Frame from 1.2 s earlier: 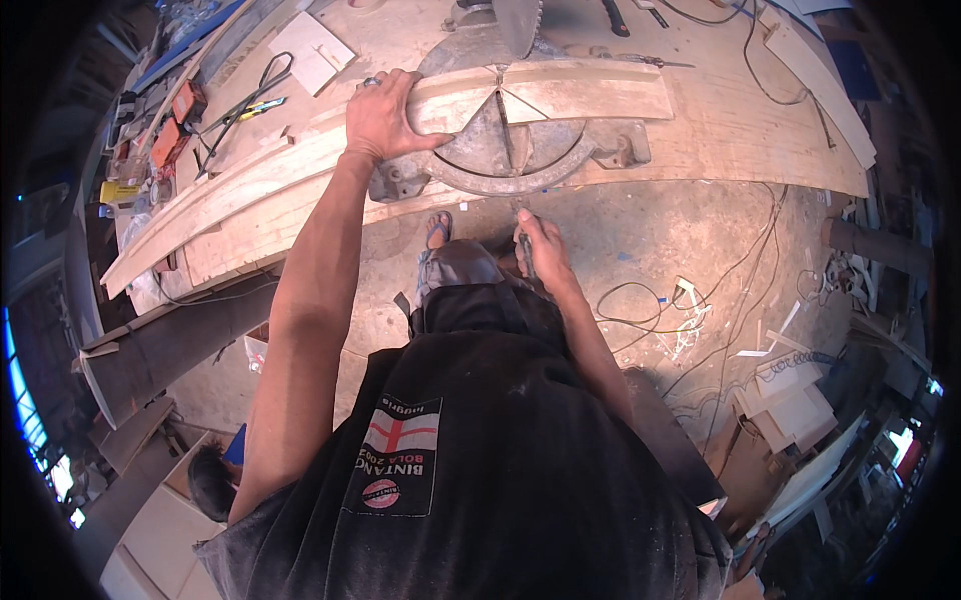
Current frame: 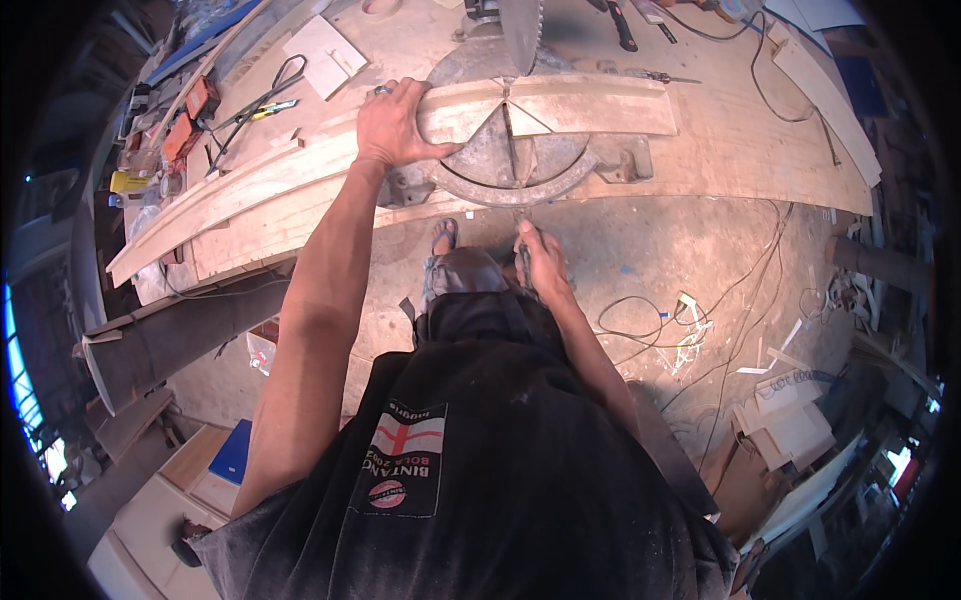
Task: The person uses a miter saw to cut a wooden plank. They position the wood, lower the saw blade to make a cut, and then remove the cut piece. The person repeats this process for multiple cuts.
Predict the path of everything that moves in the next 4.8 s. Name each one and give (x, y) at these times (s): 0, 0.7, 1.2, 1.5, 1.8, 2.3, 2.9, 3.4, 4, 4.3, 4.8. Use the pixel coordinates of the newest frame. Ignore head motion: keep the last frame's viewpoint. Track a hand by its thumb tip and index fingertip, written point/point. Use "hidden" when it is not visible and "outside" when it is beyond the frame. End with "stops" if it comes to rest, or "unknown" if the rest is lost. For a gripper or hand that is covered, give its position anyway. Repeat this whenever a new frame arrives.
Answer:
black miter saw locking handle: (524, 262) (523, 264) (528, 253) (520, 267) (523, 254) (522, 248) (543, 262) (541, 257) (553, 260) (556, 250) (531, 255)
left hand: (451, 146)/(422, 92) (451, 148)/(421, 93) (451, 148)/(423, 91) (451, 149)/(423, 93) (453, 152)/(426, 96) (455, 153)/(428, 98) (467, 158)/(439, 97) (468, 157)/(443, 95) (469, 155)/(447, 95) (468, 157)/(445, 97) (459, 157)/(432, 98)
right hand: (527, 221)/(519, 250) (526, 222)/(518, 252) (518, 257)/(540, 256) (530, 253)/(514, 261) (501, 263)/(519, 255) (501, 254)/(526, 245) (518, 257)/(528, 251) (519, 259)/(529, 250) (530, 255)/(537, 239) (534, 254)/(553, 246) (514, 267)/(540, 253)

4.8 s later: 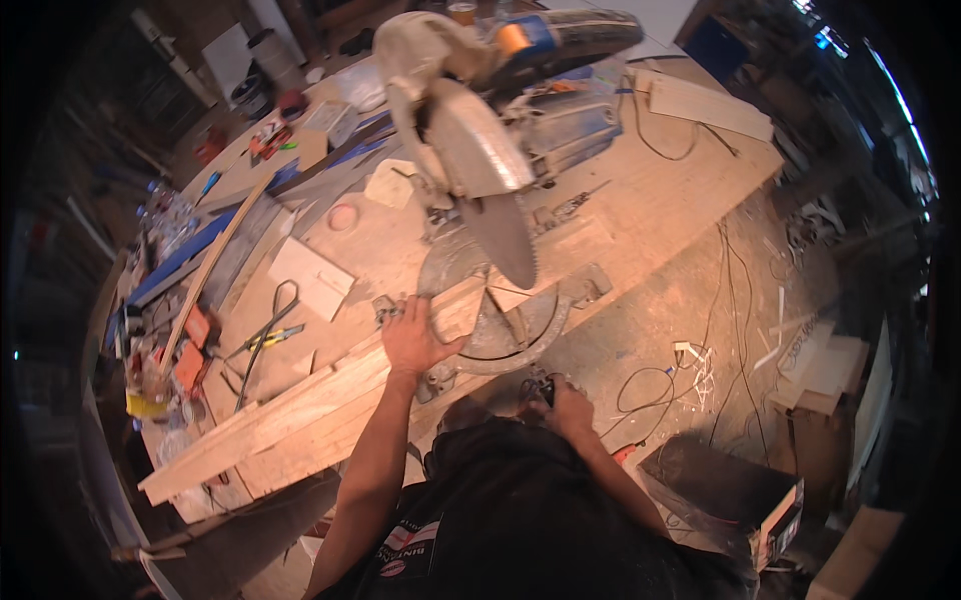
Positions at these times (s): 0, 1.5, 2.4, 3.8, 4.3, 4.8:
left hand: (464, 340)/(424, 298) (460, 337)/(424, 299) (460, 336)/(424, 300) (424, 383)/(383, 370) (543, 444)/(548, 449) (610, 470)/(599, 469)
right hand: (538, 406)/(553, 386) (526, 411)/(530, 396) (531, 406)/(540, 400) (645, 417)/(644, 418) (698, 367)/(698, 369) (517, 193)/(502, 173)

